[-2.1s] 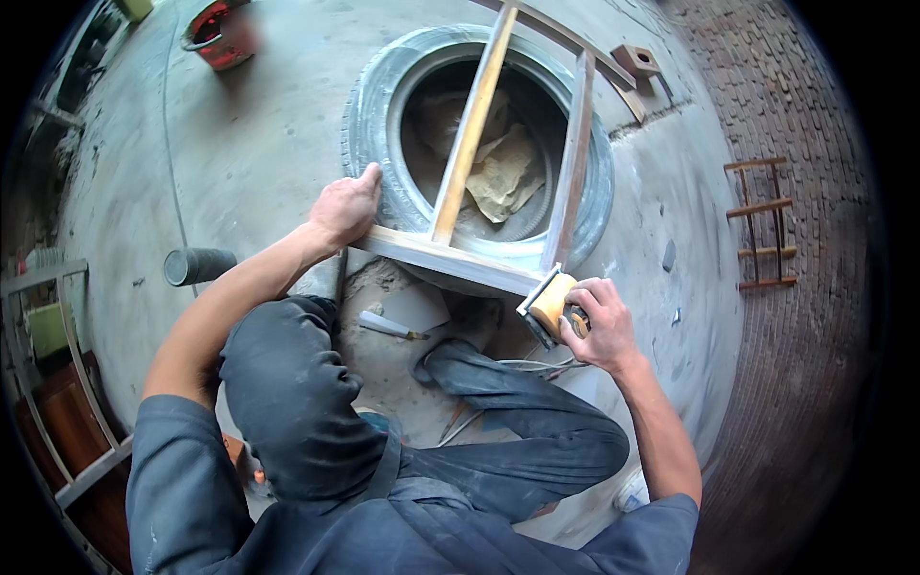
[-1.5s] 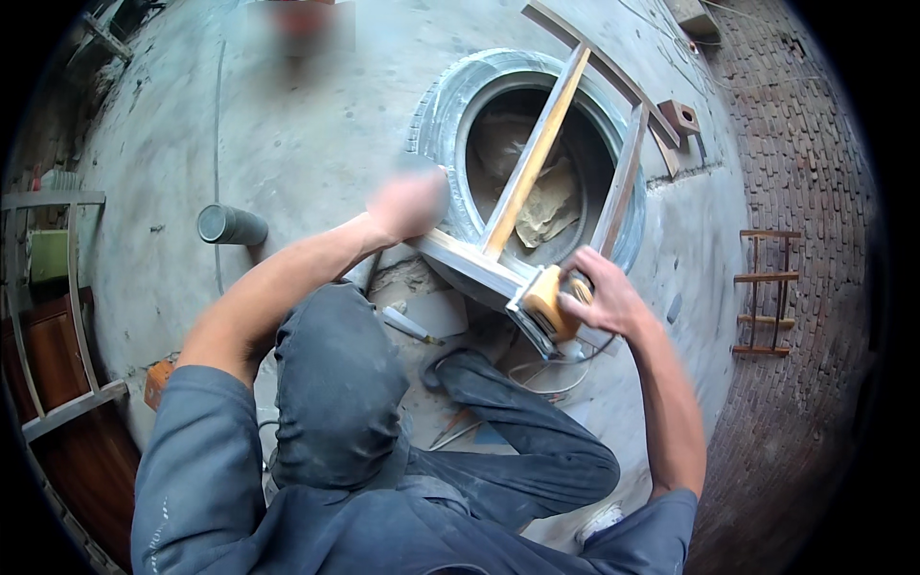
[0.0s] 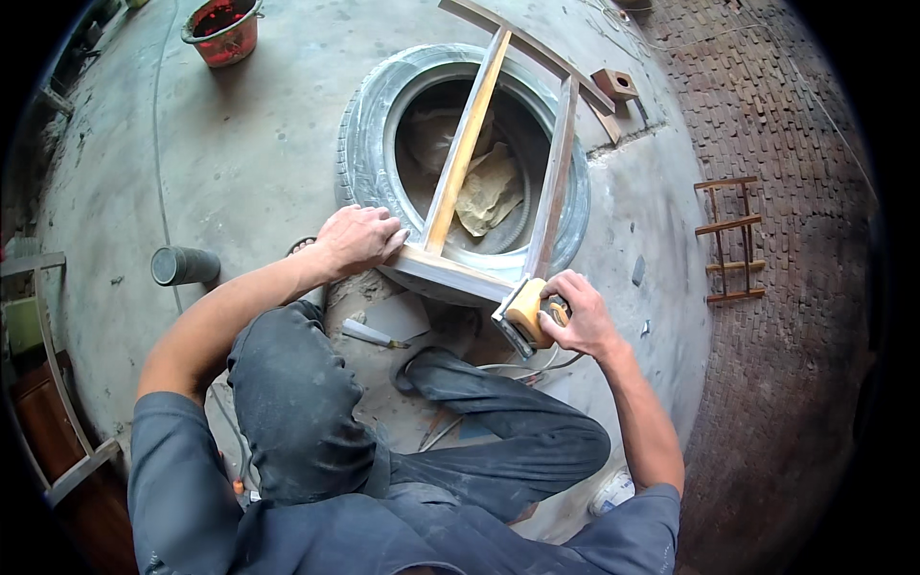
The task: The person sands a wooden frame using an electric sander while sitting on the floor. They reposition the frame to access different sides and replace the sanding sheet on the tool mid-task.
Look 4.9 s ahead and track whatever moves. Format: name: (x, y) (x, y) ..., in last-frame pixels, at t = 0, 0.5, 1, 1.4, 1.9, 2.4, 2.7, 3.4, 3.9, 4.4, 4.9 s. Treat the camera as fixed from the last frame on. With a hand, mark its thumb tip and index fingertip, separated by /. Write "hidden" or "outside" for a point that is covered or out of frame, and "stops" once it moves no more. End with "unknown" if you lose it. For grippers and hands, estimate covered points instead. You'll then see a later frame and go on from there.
yellow electric sander: (528, 313) (486, 286) (588, 310) (581, 308) (547, 311) (557, 227) (544, 263) (543, 267) (552, 221) (569, 169) (550, 252)
left hand: (401, 236)/(387, 234) (389, 219)/(380, 214) (401, 279)/(411, 243) (397, 277)/(408, 243) (393, 271)/(409, 242) (388, 274)/(408, 245) (388, 271)/(407, 242) (390, 272)/(406, 243) stops
right hand: (544, 315)/(549, 296) (498, 297)/(502, 273) (602, 285)/(613, 277) (592, 283)/(604, 274) (555, 310)/(576, 295) (570, 218)/(585, 207) (556, 255)/(573, 241) (557, 260)/(575, 247) (565, 209)/(582, 197) (581, 151)/(595, 142) (560, 244)/(576, 231)

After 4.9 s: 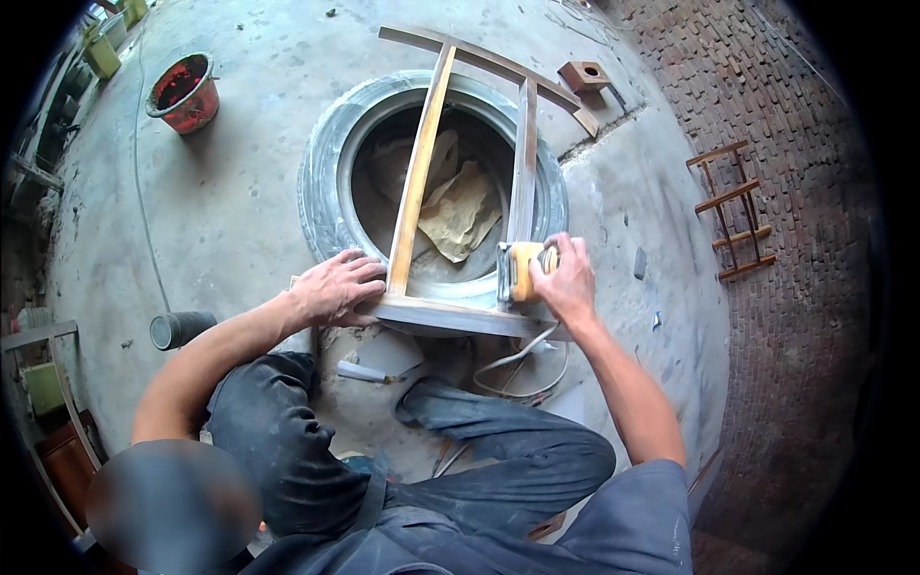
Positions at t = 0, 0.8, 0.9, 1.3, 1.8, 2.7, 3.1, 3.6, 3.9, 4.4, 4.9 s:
yellow electric sander: (525, 272) (531, 178) (531, 197) (527, 240) (531, 164) (534, 176) (525, 249) (522, 260) (533, 182) (533, 202) (414, 228)
left hand: (372, 322)/(380, 291) (372, 327)/(382, 292) (374, 324)/(382, 292) (371, 326)/(382, 292) (372, 332)/(380, 294) (368, 328)/(380, 293) (366, 323)/(376, 290) (367, 322)/(379, 290) (370, 326)/(381, 292) (373, 321)/(371, 290) (362, 318)/(348, 287)
right hand: (535, 261)/(550, 245) (538, 160)/(552, 146) (539, 180)/(553, 166) (539, 228)/(552, 211) (532, 143)/(540, 133) (541, 157)/(556, 145) (538, 235)/(552, 221) (533, 249)/(548, 233) (543, 164)/(557, 150) (541, 183)/(555, 167) (421, 214)/(433, 184)

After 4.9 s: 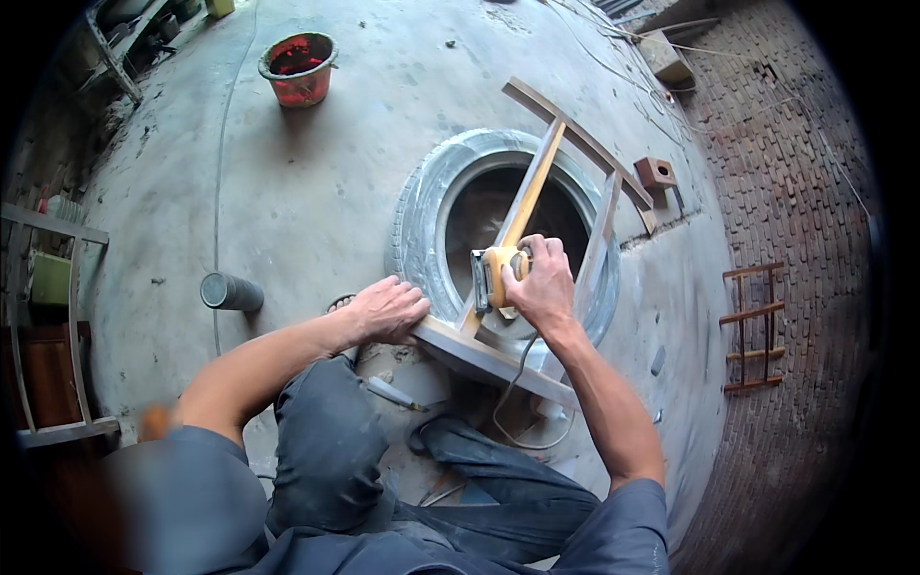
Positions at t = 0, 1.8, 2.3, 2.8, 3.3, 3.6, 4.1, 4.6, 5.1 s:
yellow electric sander: (497, 277) (478, 299) (539, 193) (495, 271) (509, 234) (538, 182) (485, 288) (518, 225) (474, 311)
wooden frame with two crossbars: (519, 218) (511, 222) (507, 233) (514, 220) (509, 229) (509, 232) (516, 216) (509, 233) (514, 219)
right hand: (508, 268)/(525, 245) (487, 291)/(502, 269) (546, 173)/(563, 157) (506, 260)/(524, 241) (518, 220)/(534, 199) (543, 160)/(558, 144) (495, 280)/(513, 260) (529, 209)/(546, 192) (482, 304)/(499, 283)

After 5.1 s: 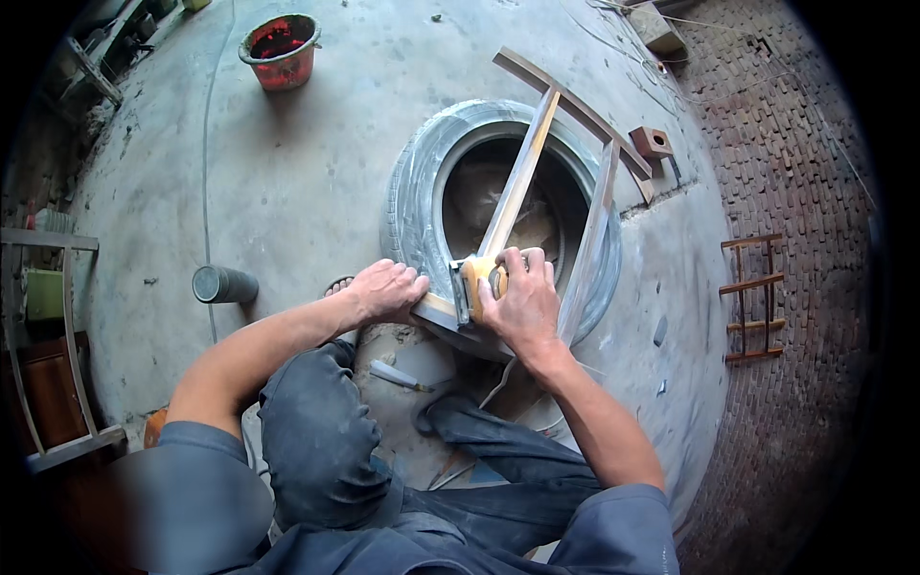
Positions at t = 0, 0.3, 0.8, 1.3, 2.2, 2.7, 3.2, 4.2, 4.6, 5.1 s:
yellow electric sander: (479, 289) (514, 199) (536, 154) (479, 281) (539, 222) (491, 274) (553, 123) (534, 360) (466, 332) (417, 330)
left hand: (414, 319)/(411, 288) (414, 322)/(411, 290) (411, 326)/(407, 296) (413, 318)/(408, 290) (415, 325)/(409, 294) (413, 319)/(409, 289) (414, 327)/(413, 297) (430, 323)/(407, 288) (388, 265)/(380, 266) (355, 239)/(357, 234)
right hand: (487, 281)/(504, 259) (525, 182)/(540, 162) (535, 130)/(553, 110) (486, 279)/(500, 256) (560, 213)/(569, 209) (498, 272)/(518, 238) (555, 105)/(564, 85) (536, 361)/(557, 338) (464, 354)/(477, 330) (396, 367)/(403, 342)

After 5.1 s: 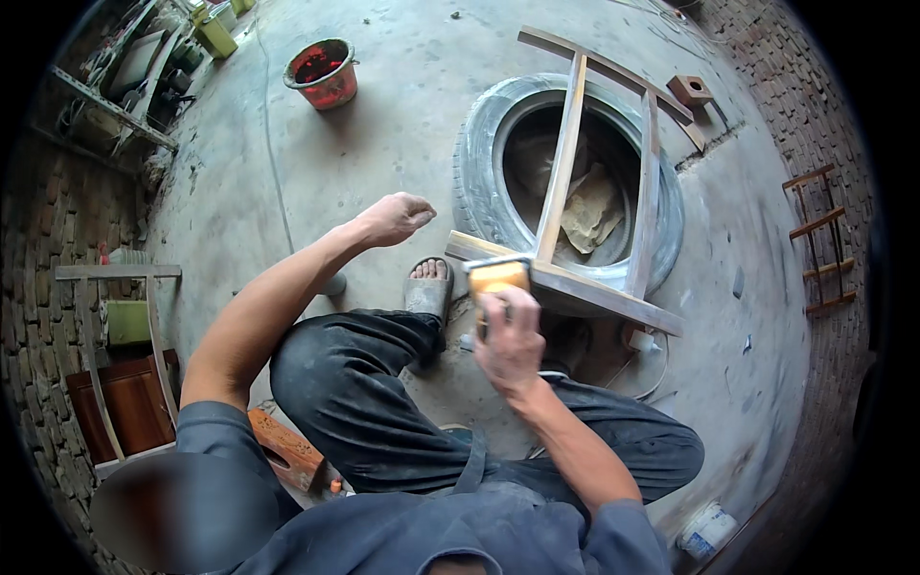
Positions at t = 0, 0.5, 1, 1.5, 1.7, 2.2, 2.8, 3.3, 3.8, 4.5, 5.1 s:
yellow electric sander: (497, 285) (571, 309) (677, 343) (538, 302) (507, 290) (663, 333) (644, 212) (706, 324) (717, 346) (724, 351) (708, 352)
wooden frame with two crossbars: (563, 158) (582, 158) (592, 161) (583, 157) (583, 159) (583, 149) (594, 143) (570, 131) (589, 96) (609, 98) (610, 112)
left hand: (430, 215)/(431, 212) (484, 267)/(490, 229) (480, 265)/(491, 238) (491, 230)/(484, 235) (495, 214)/(486, 234) (478, 266)/(495, 236) (530, 285)/(537, 229) (537, 202)/(524, 187) (501, 116)/(506, 98) (557, 192)/(549, 175) (586, 207)/(598, 190)
right hand: (482, 325)/(484, 295) (551, 332)/(573, 316) (684, 353)/(700, 360) (505, 325)/(542, 311) (478, 320)/(498, 306) (662, 337)/(687, 325) (638, 215)/(651, 194) (704, 337)/(722, 321) (716, 361)/(741, 351) (725, 365)/(748, 356) (711, 364)/(734, 349)

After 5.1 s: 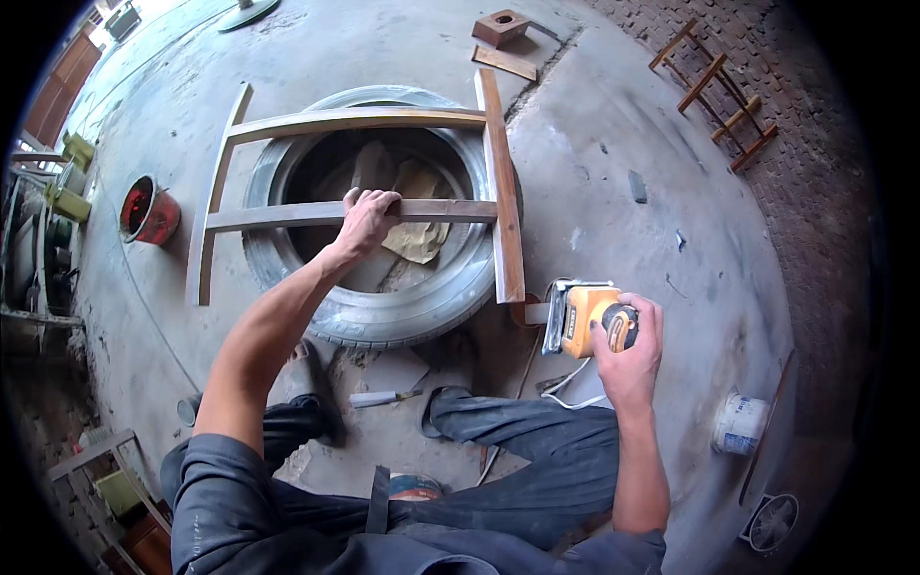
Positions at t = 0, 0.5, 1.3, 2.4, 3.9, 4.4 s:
yellow electric sander: (588, 319) (461, 387) (455, 250) (489, 210) (501, 170) (512, 156)
wooden frame with two crossbars: (355, 119) (358, 149) (338, 142) (349, 147) (356, 148) (358, 149)
left hand: (396, 222)/(401, 197) (330, 257)/(331, 240) (348, 230)/(333, 248) (356, 231)/(343, 251) stops
right hand: (600, 330)/(624, 300) (467, 405)/(473, 379) (452, 262)/(456, 232) (492, 203)/(501, 177) (497, 154)/(514, 129) (509, 138)/(526, 112)

